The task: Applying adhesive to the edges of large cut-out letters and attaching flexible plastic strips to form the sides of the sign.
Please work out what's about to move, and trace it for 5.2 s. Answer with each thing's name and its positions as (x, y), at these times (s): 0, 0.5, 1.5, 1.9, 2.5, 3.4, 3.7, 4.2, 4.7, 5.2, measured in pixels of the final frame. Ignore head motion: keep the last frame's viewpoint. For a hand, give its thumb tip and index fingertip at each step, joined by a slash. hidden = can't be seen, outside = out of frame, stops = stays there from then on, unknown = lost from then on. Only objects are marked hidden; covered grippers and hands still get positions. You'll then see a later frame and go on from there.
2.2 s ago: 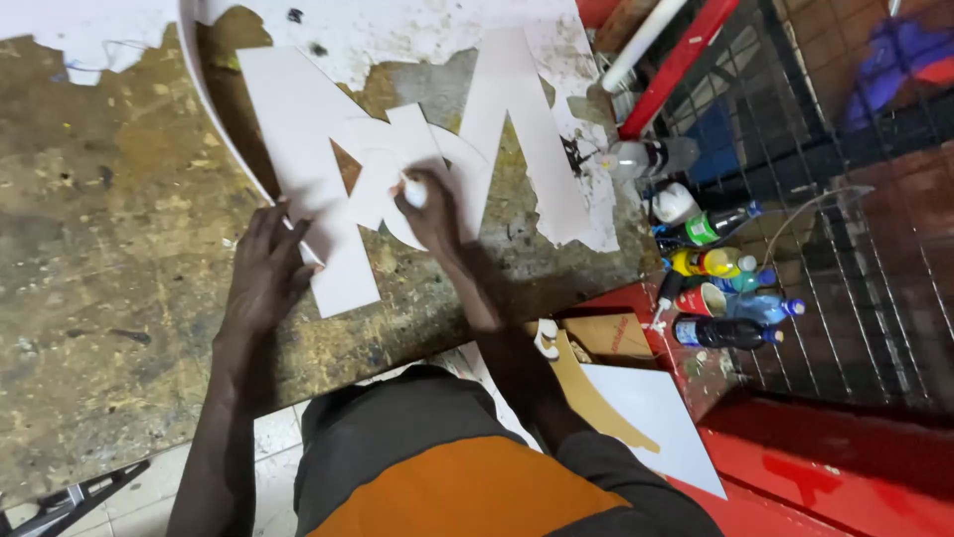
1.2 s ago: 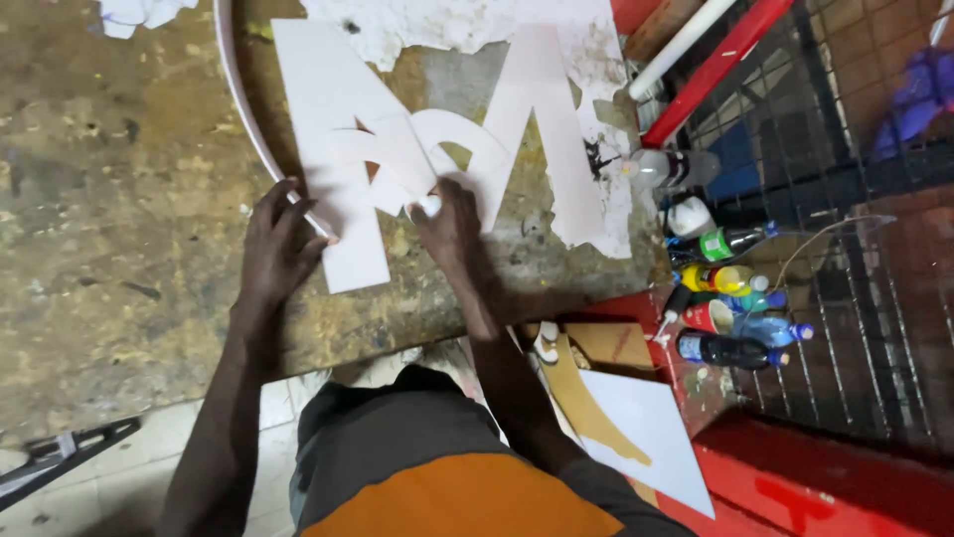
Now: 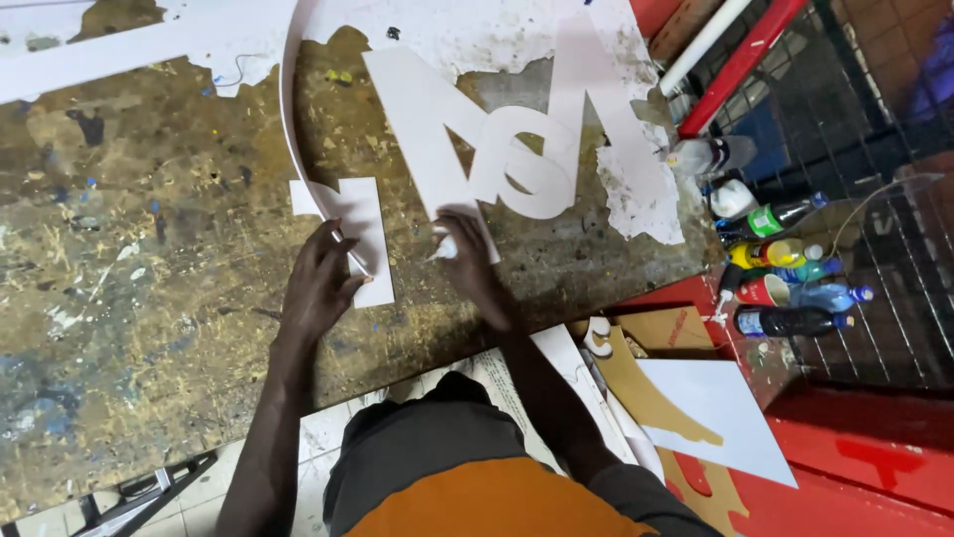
small white glue bottle: (446, 248) (494, 199) (473, 225) (469, 204) (474, 210) stops
long flexible white plastic strip: (288, 119) (303, 112) (316, 154) (318, 161) (307, 169) (314, 181) (325, 197) (329, 196) (329, 191) (341, 186)
white cut-out letter r: (358, 216) (370, 211) (398, 205) (398, 205) (398, 205) (398, 205) (398, 205) (394, 206) (371, 216) (369, 201)
large white cut-out letter M: (465, 122) (498, 85) (499, 143) stops
white cut-out letter s: (525, 161) (564, 124) (559, 131) stops
left hand: (369, 277)/(355, 240) (403, 262)/(386, 228) (390, 271)/(377, 232) (389, 275)/(377, 234) (374, 265)/(359, 226) (366, 266)/(351, 224) (371, 262)/(350, 220) (379, 264)/(365, 231) (410, 273)/(393, 258) (389, 255)/(399, 241)
right hand: (439, 253)/(432, 223) (477, 192)/(484, 172) (447, 221)/(457, 205) (452, 212)/(466, 188) (461, 221)/(480, 196) (498, 228)/(516, 192) (442, 271)/(447, 241) (408, 281)/(419, 235) (416, 287)/(411, 232) (432, 280)/(419, 243)

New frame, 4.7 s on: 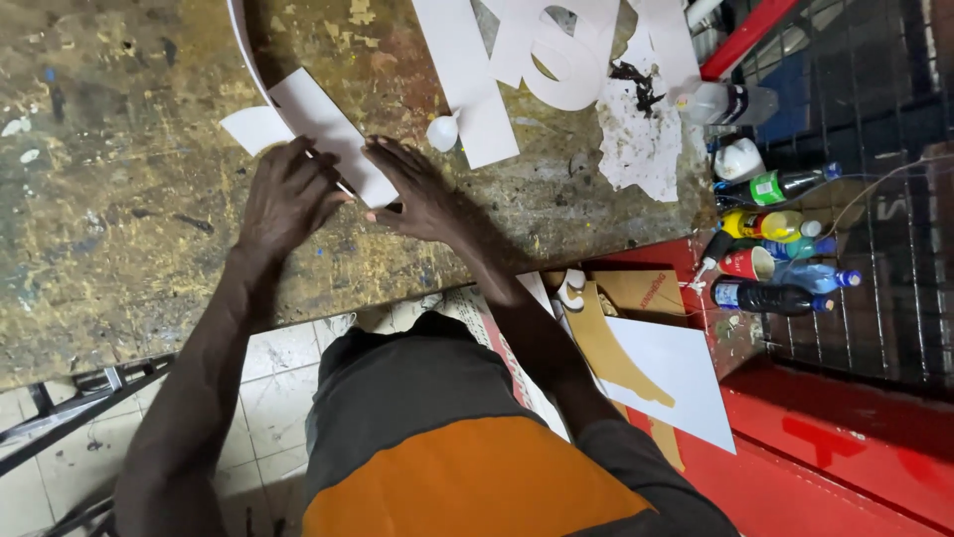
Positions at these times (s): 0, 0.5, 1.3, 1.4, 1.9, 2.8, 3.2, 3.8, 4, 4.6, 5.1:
long flexible white plastic strip: (259, 82) (274, 77) (268, 77) (265, 77) (273, 78) (278, 82) (278, 82) (283, 84) stops
white cut-out letter r: (316, 122) (313, 104) (297, 125) stops
left hand: (356, 197)/(339, 177) (333, 173)/(346, 157) (354, 185)/(359, 180) (348, 194)/(365, 189) (356, 194)/(376, 190) (363, 195)/(373, 193) stops
right hand: (368, 214)/(364, 149) (386, 209)/(373, 163) (393, 198)/(372, 146) stops

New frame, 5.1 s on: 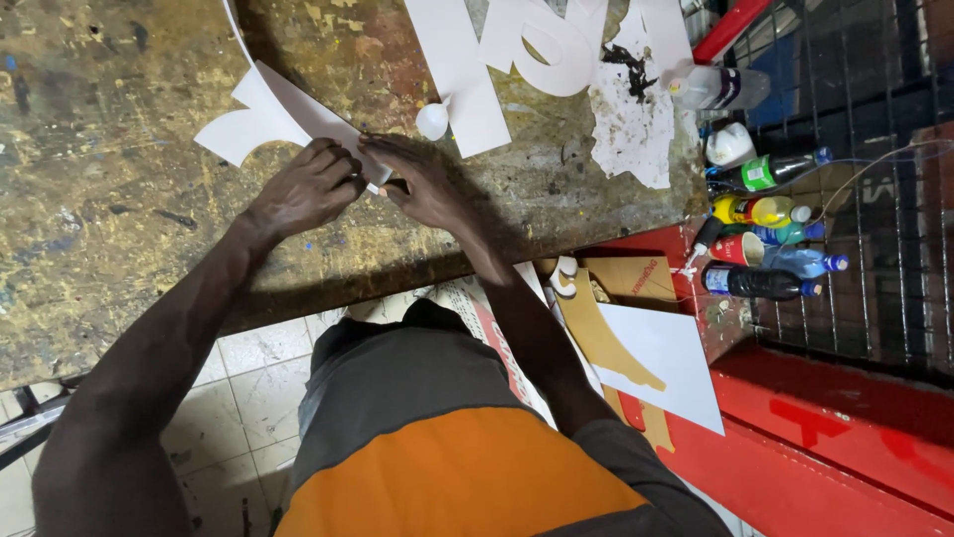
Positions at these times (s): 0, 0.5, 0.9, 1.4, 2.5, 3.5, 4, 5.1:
small white glue bottle: (432, 121) (432, 121) (432, 121) (432, 121) (432, 132) (443, 145) (407, 187) (406, 185)
long flexible white plastic strip: (261, 75) (263, 75) (261, 76) (263, 77) (276, 89) (283, 101) stops
right hand: (381, 183)/(360, 140) (379, 184)/(360, 140) (379, 183)/(357, 140) (377, 184)/(360, 144) (432, 142)/(432, 117) (440, 154)/(452, 132) (385, 180)/(396, 173) (385, 181)/(398, 174)

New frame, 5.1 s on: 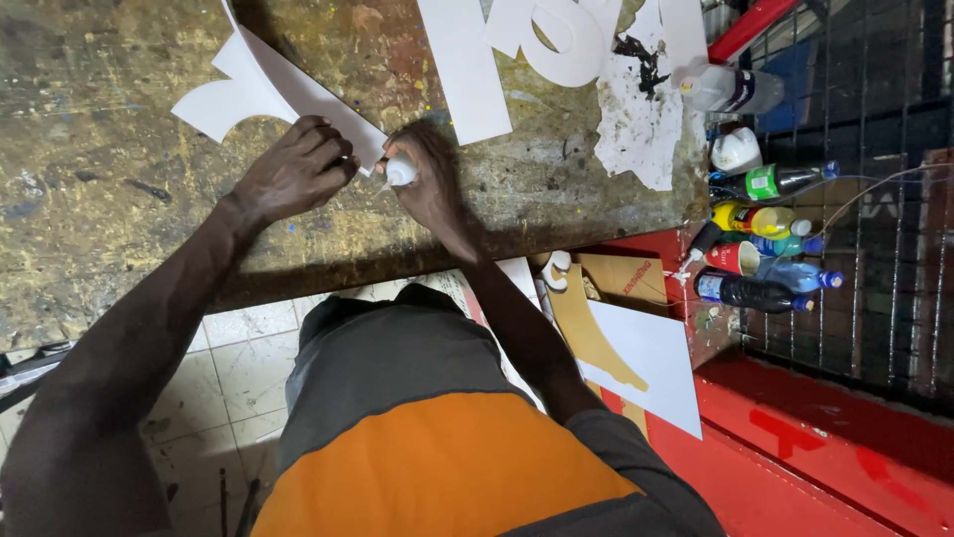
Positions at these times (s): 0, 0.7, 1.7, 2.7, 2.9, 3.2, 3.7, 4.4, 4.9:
small white glue bottle: (398, 172) (400, 171) (438, 148) (434, 150) (433, 148) (434, 149) (437, 149) (439, 145) (446, 142)
long flexible white plastic strip: (267, 69) (267, 70) (274, 75) (281, 84) stops
right hand: (377, 165)/(390, 159) (375, 165)/(392, 158) (416, 158)/(421, 133) (428, 143)/(423, 136) (425, 145)/(426, 122) (426, 147)/(423, 143) (421, 147)/(419, 139) (425, 145)/(425, 133) (433, 143)/(433, 133)

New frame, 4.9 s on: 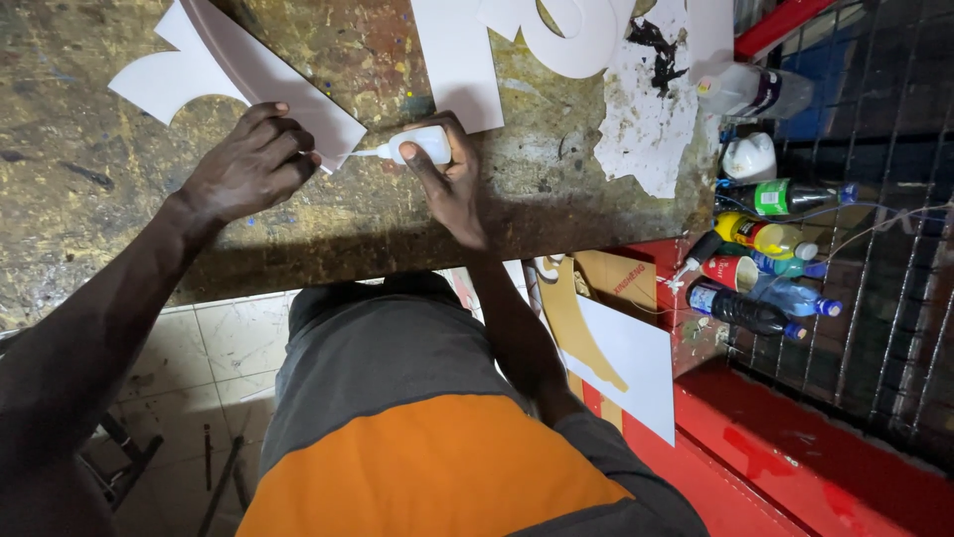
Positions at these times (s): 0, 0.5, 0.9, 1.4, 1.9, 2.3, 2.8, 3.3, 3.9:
small white glue bottle: (417, 146) (424, 148) (429, 145) (445, 140) (449, 147) (448, 152) (451, 152) (448, 151) (407, 149)
left hand: (314, 162)/(312, 163) (312, 158)/(313, 161) (304, 155)/(315, 158) (298, 155)/(318, 154) (296, 153)/(318, 154) (295, 156)/(321, 152) (293, 160)/(322, 152) (291, 161)/(321, 153) (302, 152)/(317, 158)
right hand: (403, 147)/(406, 131) (413, 149)/(416, 134) (415, 145)/(422, 133) (440, 142)/(446, 121) (439, 149)/(449, 133) (440, 154)/(448, 140) (442, 155)/(451, 141) (439, 153)/(447, 137) (394, 146)/(403, 135)

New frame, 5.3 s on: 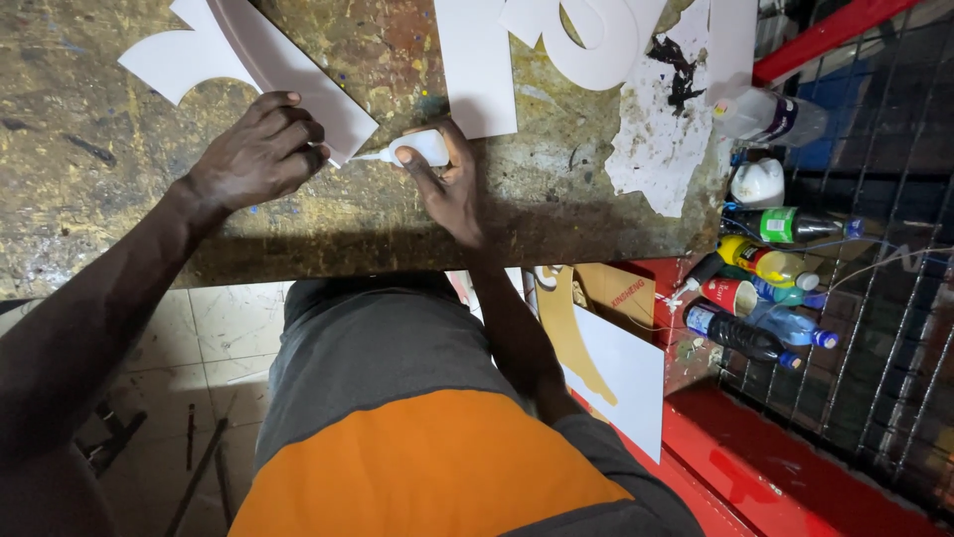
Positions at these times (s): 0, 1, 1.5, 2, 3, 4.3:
small white glue bottle: (417, 149) (430, 116) (417, 85) stops
long flexible white plastic strip: (247, 49) (249, 41) (251, 49) (251, 47) (255, 51) (240, 28)
left hand: (310, 153)/(324, 149) (317, 144)/(323, 149) (305, 136)/(326, 142) (317, 131)/(324, 138) (332, 147)/(323, 144) (323, 152)/(323, 144)
right hand: (406, 153)/(420, 123) (422, 126)/(442, 87) (422, 117)/(453, 68) (479, 95)/(503, 112) (385, 141)/(412, 164) (338, 162)/(340, 170)

